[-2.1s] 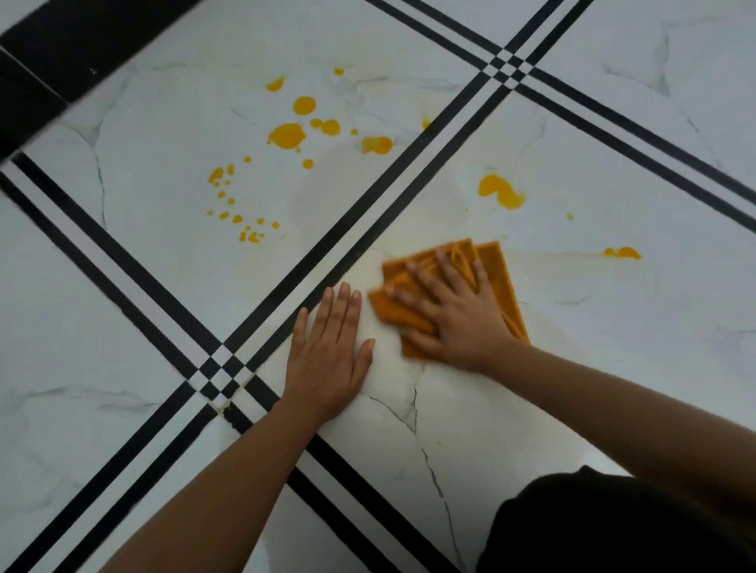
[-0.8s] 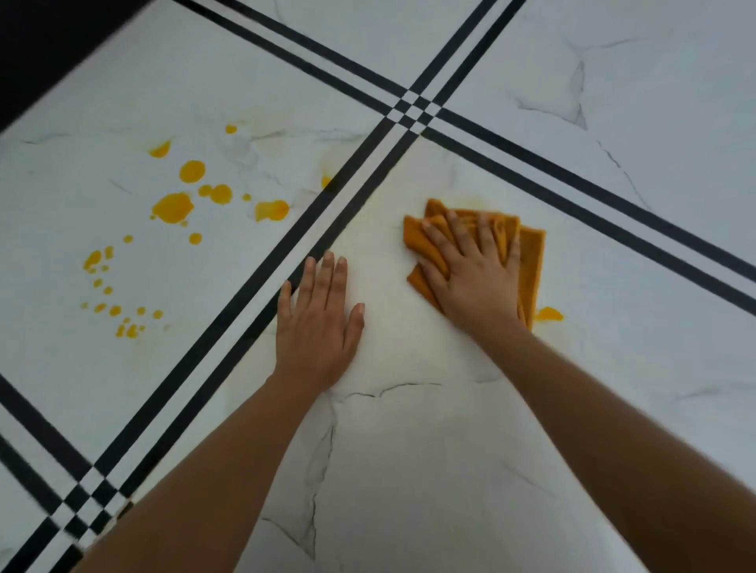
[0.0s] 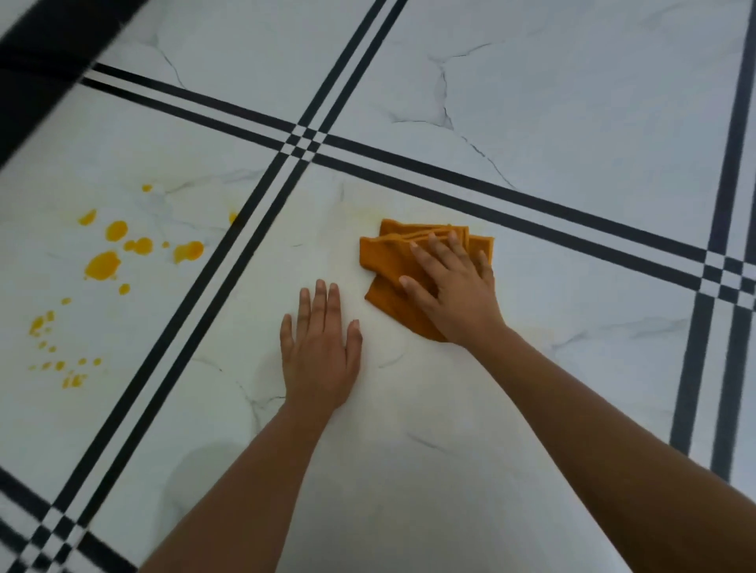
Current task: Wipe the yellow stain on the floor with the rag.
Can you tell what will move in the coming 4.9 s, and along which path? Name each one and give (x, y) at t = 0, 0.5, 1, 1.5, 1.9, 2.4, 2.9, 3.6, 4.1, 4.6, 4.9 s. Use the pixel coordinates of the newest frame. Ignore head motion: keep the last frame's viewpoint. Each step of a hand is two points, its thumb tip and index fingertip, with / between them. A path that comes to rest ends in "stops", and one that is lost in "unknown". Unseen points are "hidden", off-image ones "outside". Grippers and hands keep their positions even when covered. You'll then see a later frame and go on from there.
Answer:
orange rag: (425, 274) (427, 279) (353, 244) (244, 244) (158, 226) (109, 226) (112, 214) (53, 248) (72, 315) (14, 372) (23, 398)
left hand: (357, 321)/(332, 285) (462, 266)/(431, 229) (379, 248)/(368, 207) (268, 249)/(260, 211) (190, 230)/(175, 195) (143, 224)/(117, 190) (145, 216)/(135, 180) (90, 246)/(76, 216) (106, 319)/(96, 279) (61, 363)/(31, 330) (70, 394)/(45, 351)
right hand: (404, 276)/(411, 238) (486, 248)/(490, 221) (423, 231)/(428, 202) (306, 217)/(309, 188) (247, 216)/(254, 188) (173, 193)/(186, 165) (168, 198)/(187, 168) (174, 205)/(183, 174) (120, 258)/(143, 231) (119, 318)/(128, 287) (106, 332)/(120, 299)

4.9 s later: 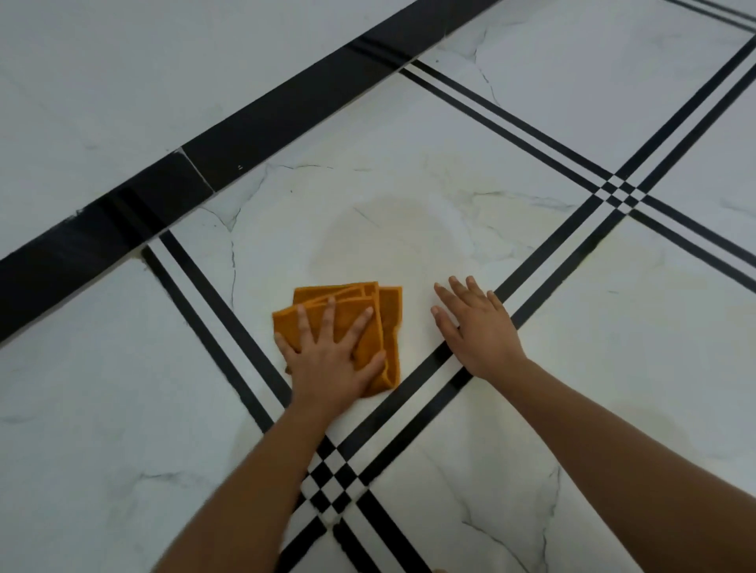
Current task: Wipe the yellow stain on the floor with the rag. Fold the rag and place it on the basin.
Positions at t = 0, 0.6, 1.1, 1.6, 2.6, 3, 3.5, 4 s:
orange rag: (340, 336) (388, 328) (403, 268) (465, 331) (597, 333) (607, 379) (603, 378) outside
left hand: (385, 350)/(366, 300) (434, 343)/(415, 295) (456, 273)/(422, 238) (506, 361)/(493, 314) (635, 367)/(631, 310) (654, 421)/(637, 365) (604, 385)/(586, 351) outside
right hand: (436, 307)/(438, 279) (477, 297)/(479, 271) (503, 271)/(504, 245) (570, 293)/(567, 266) (683, 321)/(680, 292) (691, 317)/(685, 290) (690, 352)/(673, 335) outside

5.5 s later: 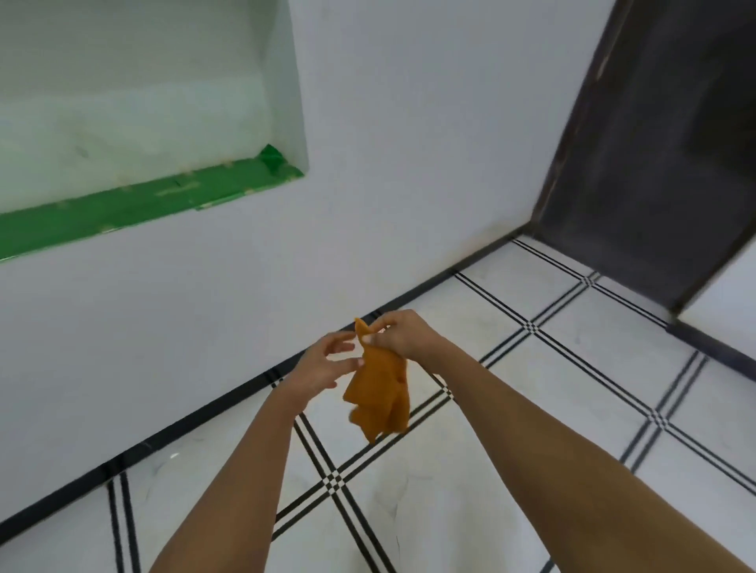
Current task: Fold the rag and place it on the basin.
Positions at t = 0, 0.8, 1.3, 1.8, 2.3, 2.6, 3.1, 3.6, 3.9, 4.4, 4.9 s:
orange rag: (379, 385) (421, 412) (374, 470) (391, 500) (399, 508) (417, 513) outside (401, 531) (368, 508) (414, 496) (375, 502)
left hand: (366, 355)/(357, 334) (378, 353)/(373, 352) (325, 453)/(306, 459) (330, 435)/(336, 457) (377, 448)/(364, 430) (388, 471)/(355, 457) (366, 512)/(357, 519) (382, 515)/(351, 503) (352, 553)/(340, 555) (334, 465)/(332, 462) (301, 435)/(283, 454)
right hand: (359, 335)/(365, 332) (378, 343)/(376, 359) (343, 387)/(344, 390) (336, 354)/(348, 370) (345, 426)/(347, 430) (344, 418)/(338, 422) (367, 483)/(375, 487) (338, 438)/(336, 453) (333, 384)/(331, 397) (332, 432)/(321, 439) (341, 385)/(335, 379)

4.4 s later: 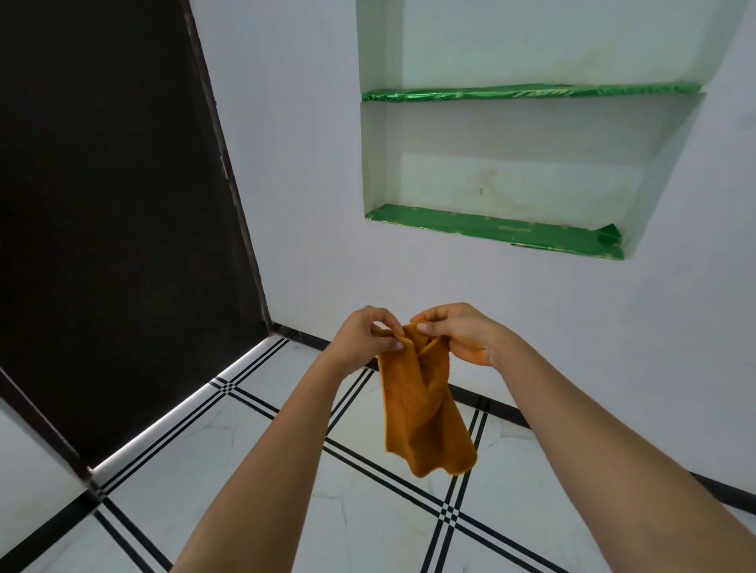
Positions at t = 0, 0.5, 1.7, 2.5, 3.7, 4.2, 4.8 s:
orange rag: (422, 402) (405, 376) (416, 365) (418, 352) (391, 355) (392, 368) (450, 399)
left hand: (405, 338)/(403, 331) (403, 308)/(394, 311) (397, 324)/(401, 328) (402, 314)/(399, 313) (382, 358)/(375, 328) (398, 334)/(392, 324) (416, 346)/(409, 347)
right hand: (418, 330)/(410, 325) (441, 321)/(434, 304) (435, 356)/(438, 327) (431, 309)/(426, 298) (411, 326)/(411, 314) (395, 342)/(405, 332) (452, 370)/(462, 365)

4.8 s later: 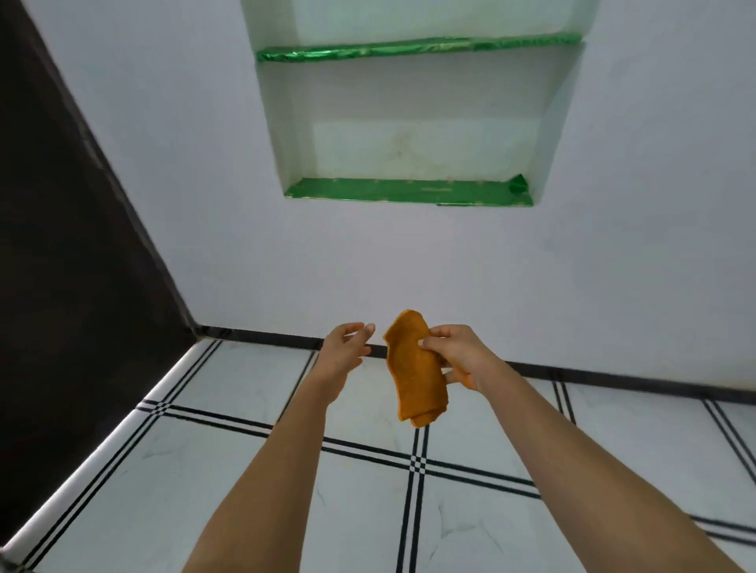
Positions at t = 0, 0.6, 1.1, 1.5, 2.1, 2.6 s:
orange rag: (416, 369) outside hidden hidden hidden hidden
left hand: (373, 324)/(365, 326) outside outside unknown
right hand: (414, 340)/(420, 333) outside unknown

